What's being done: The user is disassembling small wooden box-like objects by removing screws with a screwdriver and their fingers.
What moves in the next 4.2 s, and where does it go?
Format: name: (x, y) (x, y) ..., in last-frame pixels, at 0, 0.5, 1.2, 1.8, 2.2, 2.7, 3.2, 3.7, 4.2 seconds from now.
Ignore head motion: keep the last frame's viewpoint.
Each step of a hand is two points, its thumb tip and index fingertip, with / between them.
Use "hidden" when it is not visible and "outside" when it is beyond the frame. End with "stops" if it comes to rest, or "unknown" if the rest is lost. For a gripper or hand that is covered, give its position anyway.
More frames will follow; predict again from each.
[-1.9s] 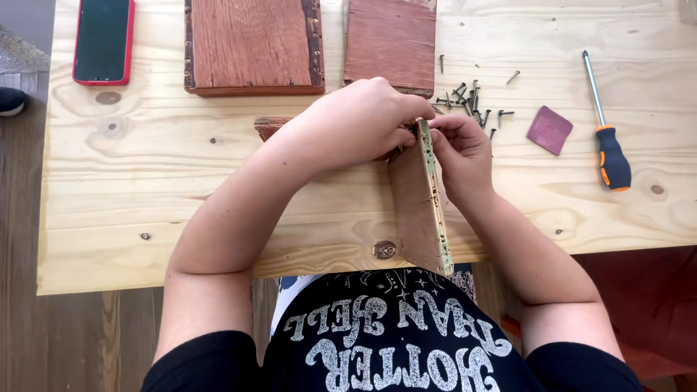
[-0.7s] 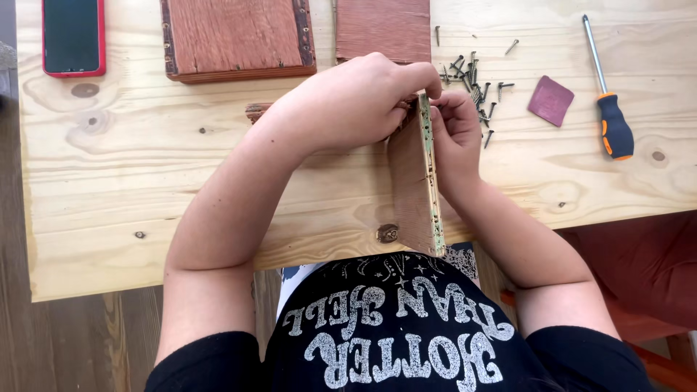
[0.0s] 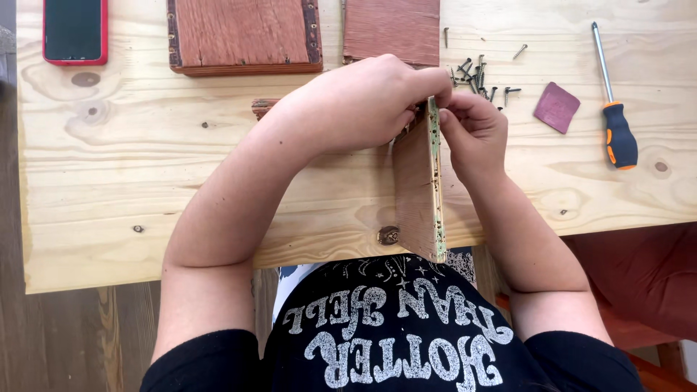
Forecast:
black and orange screwdriver: (612, 109) (612, 109) (612, 109) (612, 109) (612, 109) (612, 109) (672, 104) (638, 83) (569, 123)
plywood panel with green-speckled edge: (424, 180) (427, 182) (409, 177) (426, 184) (427, 186) (431, 185) (428, 185) (431, 184) (435, 183)
reddish-brown plywood panel: (265, 108) (264, 106) (262, 103) (264, 107) (266, 106) (268, 106) (270, 105) (280, 103) (288, 100)
left hand: (402, 103)/(432, 102) (401, 107)/(435, 108) (396, 107)/(430, 105) (401, 108)/(438, 107) (436, 132)/(439, 107) (419, 114)/(439, 106) (411, 108)/(438, 107) (413, 108)/(439, 108) (420, 104)/(441, 104)
right hand: (440, 112)/(441, 100) (437, 115)/(445, 108) (577, 73)/(580, 62) (444, 184)/(410, 116) (453, 174)/(407, 119) (601, 92)/(645, 66) (661, 123)/(674, 117) (669, 140)/(694, 125) (677, 109)/(646, 118)

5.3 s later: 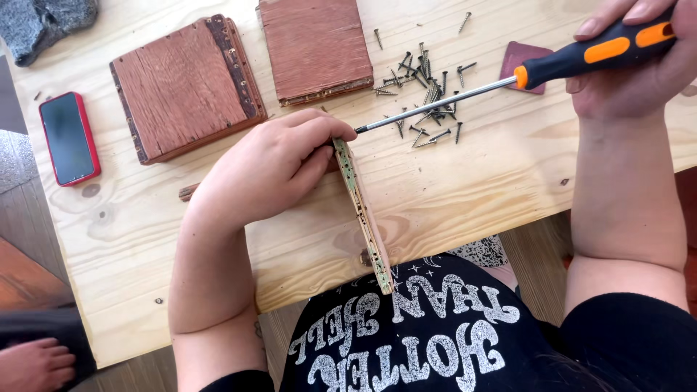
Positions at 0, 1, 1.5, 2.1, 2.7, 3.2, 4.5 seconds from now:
black and orange screwdriver: (527, 75) (490, 73) (488, 70) (490, 75) (488, 71) (489, 73) (469, 96)
dark metal screw: (357, 131) (358, 132) (357, 131) (356, 132) (355, 132) (354, 134) (382, 122)
left hand: (323, 148)/(349, 138) (318, 149)/(347, 136) (317, 147)/(346, 136) (316, 148)/(345, 136) (315, 147)/(345, 137) (315, 147)/(344, 138) (307, 151)/(352, 131)
right hand: outside/(629, 21) (614, 8)/(576, 16) (619, 25)/(572, 9) (618, 15)/(564, 23) (602, 11)/(567, 17) (625, 31)/(561, 30) (621, 37)/(581, 34)

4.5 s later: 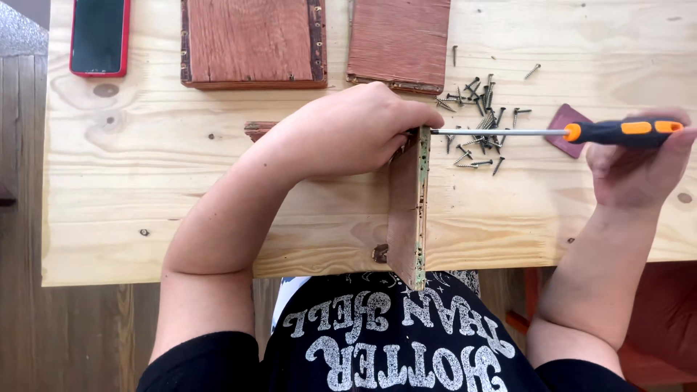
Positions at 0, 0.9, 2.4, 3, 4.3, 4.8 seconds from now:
black and orange screwdriver: (577, 133) (565, 134) (578, 134) (573, 131) (670, 133) (670, 133)
reddish-brown plywood panel: (262, 130) (265, 130) (277, 126) (275, 127) (256, 134) (265, 137)
dark metal screw: (433, 132) (448, 132) (405, 135) (405, 135) hidden hidden
left hand: (394, 130)/(438, 127) (396, 132)/(436, 130) (396, 139)/(428, 127) (398, 139)/(428, 127) (393, 141)/(426, 131) (401, 148)/(411, 132)
right hand: (686, 133)/(644, 119) (681, 124)/(628, 123) (659, 136)/(634, 120) (662, 129)/(624, 119) (547, 156)/(543, 125) (432, 154)/(405, 131)

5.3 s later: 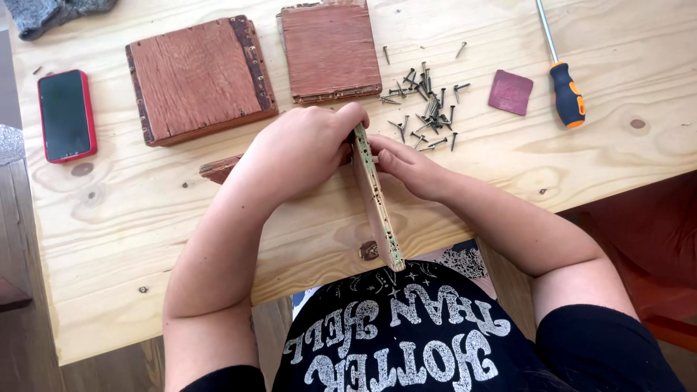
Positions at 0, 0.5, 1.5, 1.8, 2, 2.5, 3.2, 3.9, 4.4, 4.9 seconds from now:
reddish-brown plywood panel: (222, 169) (223, 167) (224, 167) (225, 168) (223, 166) (234, 155) (236, 154) (241, 153) (225, 170) (236, 168)
dark metal screw: hidden hidden hidden (413, 88) (404, 85) (372, 142) (373, 136) (362, 137) (370, 141) hidden
left hand: (344, 150)/(345, 133) (343, 143)/(349, 131) (344, 142)/(351, 130) (346, 144)/(351, 131) (345, 142)/(350, 130) (345, 139)/(356, 125) (344, 139)/(356, 124) (345, 139)/(357, 125) (339, 142)/(340, 140) (333, 141)/(346, 133)
right hand: (375, 150)/(347, 136) (447, 71)/(442, 51) (430, 81)/(418, 83) (424, 85)/(420, 87) (414, 90)/(410, 88) (374, 146)/(375, 141) (379, 141)/(377, 137) (367, 141)/(369, 135) (372, 147)/(369, 146) (388, 125)/(387, 135)

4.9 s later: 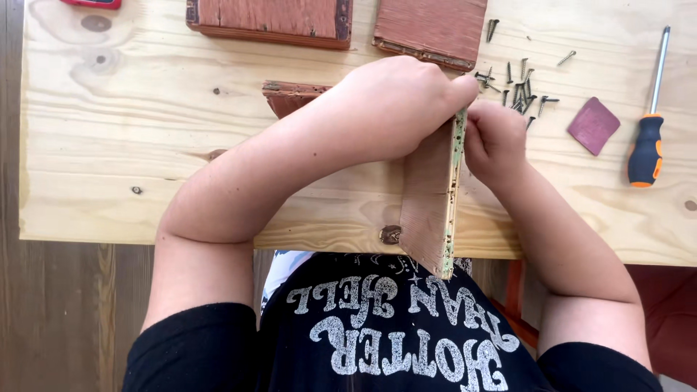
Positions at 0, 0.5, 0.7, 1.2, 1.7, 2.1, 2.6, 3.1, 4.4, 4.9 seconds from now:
black and orange screwdriver: (651, 120) (651, 120) (651, 120) (651, 120) (651, 120) (644, 126) (651, 141) (569, 160) (558, 142) (553, 138)
dark metal screw: hidden hidden hidden hidden (457, 125) (456, 124) (453, 128) (457, 122) (421, 134) (418, 132)
left hand: (417, 109)/(438, 105) (415, 115)/(423, 114) (414, 117)/(423, 114) (414, 116)/(422, 113) (414, 115)/(424, 113) (414, 113)/(422, 113) (411, 116)/(428, 115) (418, 121)/(434, 113) (416, 115)/(428, 117) (415, 117)/(427, 114)
right hand: (470, 114)/(462, 125) (453, 132)/(451, 138) (448, 122)/(448, 155) (442, 127)/(440, 144) (619, 108)/(659, 90) (634, 159)/(661, 143) outside (635, 158)/(628, 161) (645, 120)/(610, 124) (631, 136)/(604, 132)

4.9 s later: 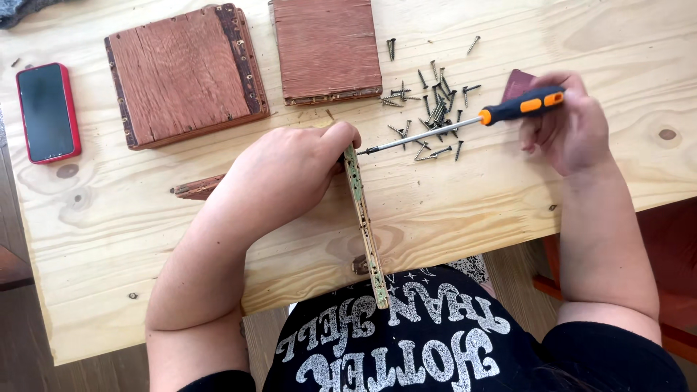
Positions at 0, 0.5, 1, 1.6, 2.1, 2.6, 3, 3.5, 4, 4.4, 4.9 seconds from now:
right hand: (563, 90)/(540, 91) (575, 91)/(555, 89) (578, 81)/(550, 101) (567, 103)/(560, 84) (570, 90)/(552, 100) (577, 102)/(558, 96) (571, 104)/(558, 91) (568, 98)/(549, 105) (575, 98)/(552, 102) (569, 105)/(552, 99) (568, 108)/(556, 94)

